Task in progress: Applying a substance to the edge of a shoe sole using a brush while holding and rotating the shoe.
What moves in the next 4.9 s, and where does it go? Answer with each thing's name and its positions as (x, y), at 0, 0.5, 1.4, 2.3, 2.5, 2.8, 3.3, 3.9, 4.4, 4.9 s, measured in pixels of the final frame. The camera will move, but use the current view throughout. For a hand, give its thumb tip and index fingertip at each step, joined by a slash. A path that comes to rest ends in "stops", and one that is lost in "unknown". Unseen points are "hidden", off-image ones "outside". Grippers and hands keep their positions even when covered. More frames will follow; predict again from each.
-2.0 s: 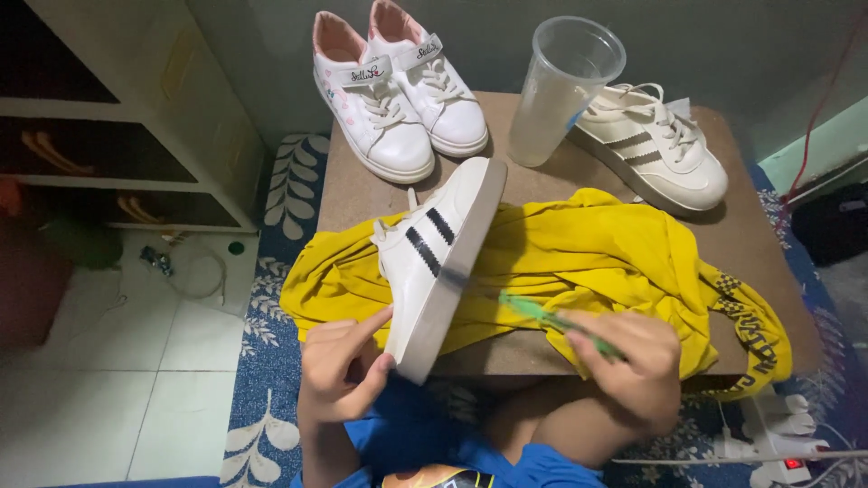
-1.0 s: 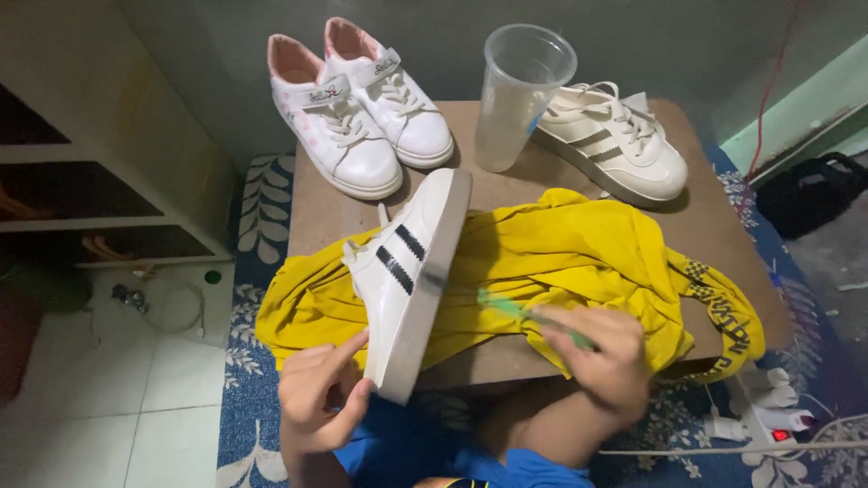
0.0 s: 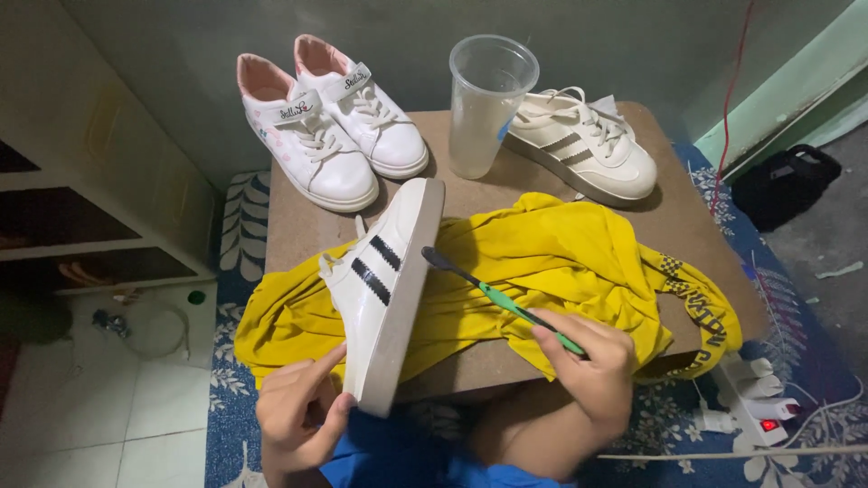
green and black toothbrush: (505, 301) (572, 183) (528, 85) (542, 133) (546, 129) (555, 142) (491, 340) (491, 336) (490, 313) (504, 273)
right hand: (530, 338)/(529, 318) (599, 217)/(604, 214) (541, 62)/(568, 51) (556, 164)/(568, 162) (558, 164)/(569, 164) (571, 187)/(578, 184) (535, 356)/(531, 342) (530, 346)/(524, 331) (530, 328)/(525, 315) (535, 310)/(533, 297)

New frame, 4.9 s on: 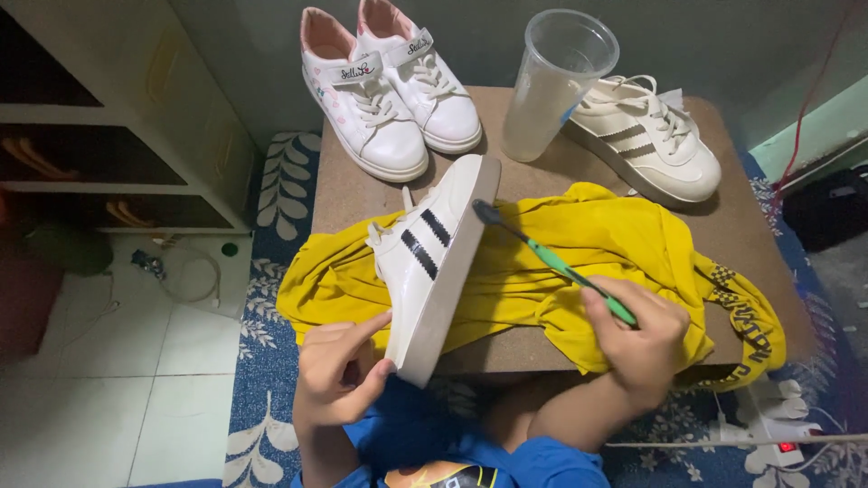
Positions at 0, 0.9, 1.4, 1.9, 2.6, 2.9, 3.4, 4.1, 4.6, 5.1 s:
green and black toothbrush: (553, 260) (547, 275) (545, 315) (540, 307) (565, 287) (561, 285) (560, 284) (554, 284) (556, 281) (548, 283)
right hand: (581, 301)/(581, 288) (576, 307)/(579, 299) (573, 332)/(576, 325) (576, 331)/(573, 319) (598, 316)/(597, 311) (595, 314)/(593, 313) (594, 312)/(591, 313) (590, 312)/(588, 312) (589, 309)/(587, 309) (583, 309)/(580, 311)

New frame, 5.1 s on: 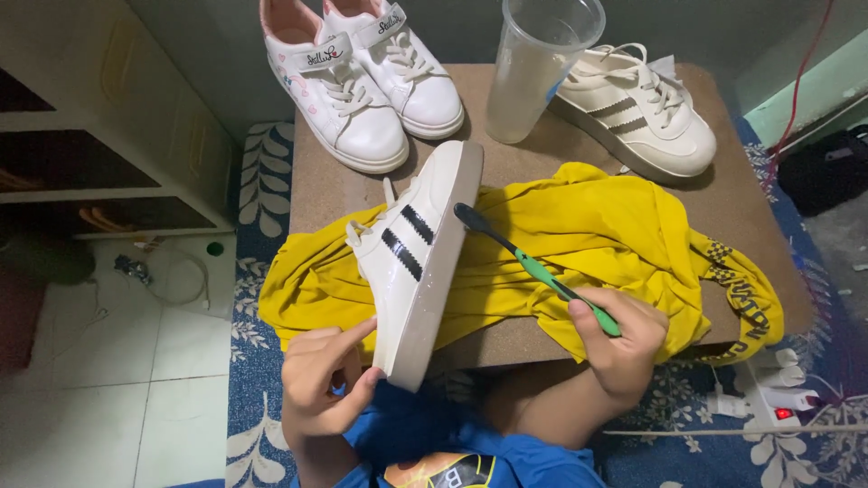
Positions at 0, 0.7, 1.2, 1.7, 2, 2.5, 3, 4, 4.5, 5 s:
green and black toothbrush: (537, 270) (525, 281) (524, 304) (537, 292) (531, 294) (515, 342) (512, 352) (543, 290) (526, 290) (528, 281)
right hand: (574, 296)/(571, 297) (560, 309)/(555, 303) (557, 324)/(556, 312) (566, 327)/(566, 316) (563, 332)/(561, 320) (554, 356)/(551, 341) (552, 368)/(545, 351) (575, 322)/(570, 315) (558, 315)/(560, 307) (560, 304)/(565, 303)

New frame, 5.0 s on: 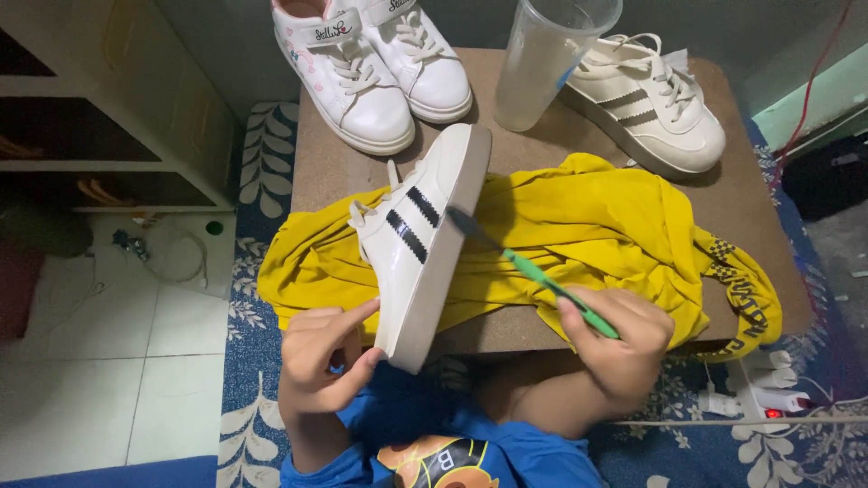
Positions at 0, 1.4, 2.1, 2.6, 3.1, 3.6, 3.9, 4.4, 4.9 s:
green and black toothbrush: (530, 270) (578, 260) (568, 279) (569, 290) (565, 289) (567, 294) (566, 296) (523, 349) (531, 293)
right hand: (560, 294)/(565, 294) (601, 294)/(605, 290) (597, 312)/(596, 306) (601, 320)/(596, 315) (598, 319)/(595, 312) (599, 322)/(595, 316) (599, 323)/(595, 319) (563, 363)/(553, 346) (560, 326)/(560, 316)

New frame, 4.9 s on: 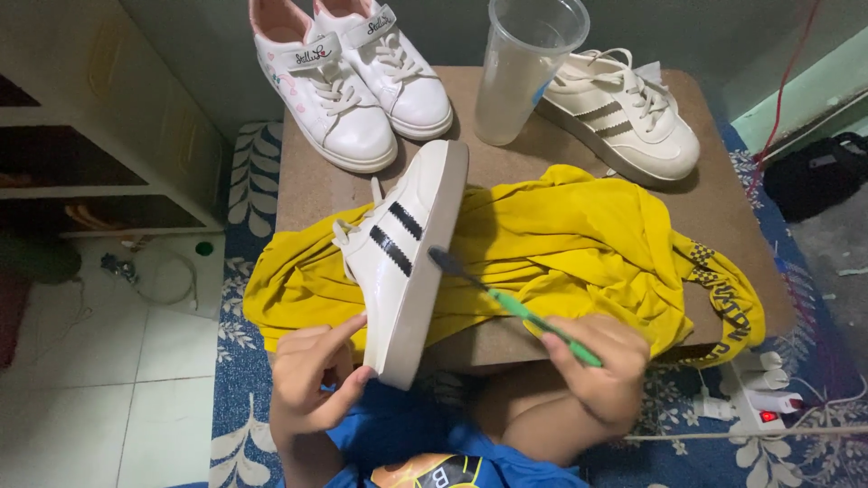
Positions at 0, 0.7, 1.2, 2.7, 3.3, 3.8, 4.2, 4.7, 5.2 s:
white sneaker with black stripes: (403, 259) (402, 259) (403, 259) (411, 258) (420, 252) (423, 252) stops
green and black toothbrush: (514, 306) (507, 309) (520, 276) (519, 343) (547, 348) (555, 343) (559, 331) (568, 320) (558, 283)
left hand: (372, 365)/(366, 317) (371, 364)/(367, 317) (372, 364)/(367, 320) (385, 365)/(381, 320) (430, 365)/(411, 317) (434, 368)/(417, 319) stops
right hand: (543, 339)/(543, 328) (540, 331)/(541, 322) (544, 314)/(548, 305) (551, 360)/(548, 343) (581, 373)/(581, 358) (587, 374)/(587, 361) (592, 364)/(593, 354) (599, 357)/(594, 350) (576, 324)/(584, 325)

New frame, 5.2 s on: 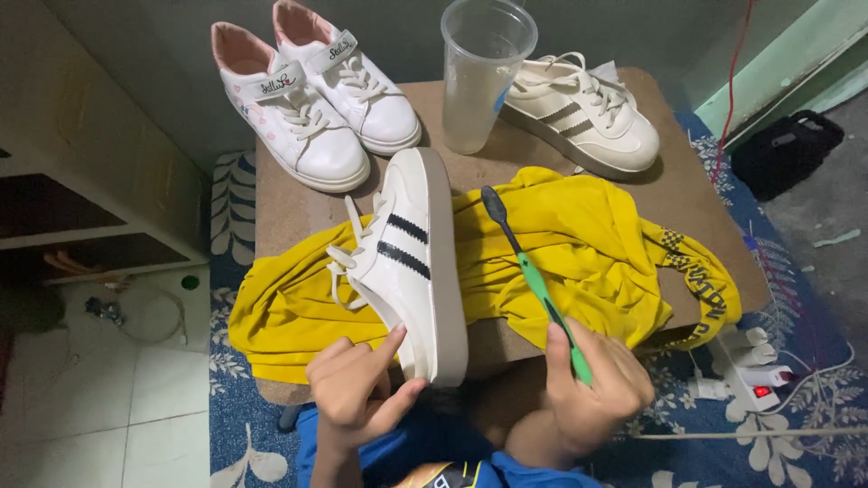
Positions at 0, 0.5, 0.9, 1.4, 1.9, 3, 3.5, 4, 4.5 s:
green and black toothbrush: (536, 282) (542, 269) (513, 310) (528, 286) (524, 284) (547, 281) (559, 265) (554, 267) (532, 263)
right hand: (556, 321)/(565, 321) (550, 312)/(554, 316) (540, 342)/(545, 344) (542, 327)/(548, 333) (551, 321)/(558, 319) (564, 321)/(565, 324) (574, 309)/(577, 314) (574, 305)/(580, 309) (547, 299)/(552, 303)

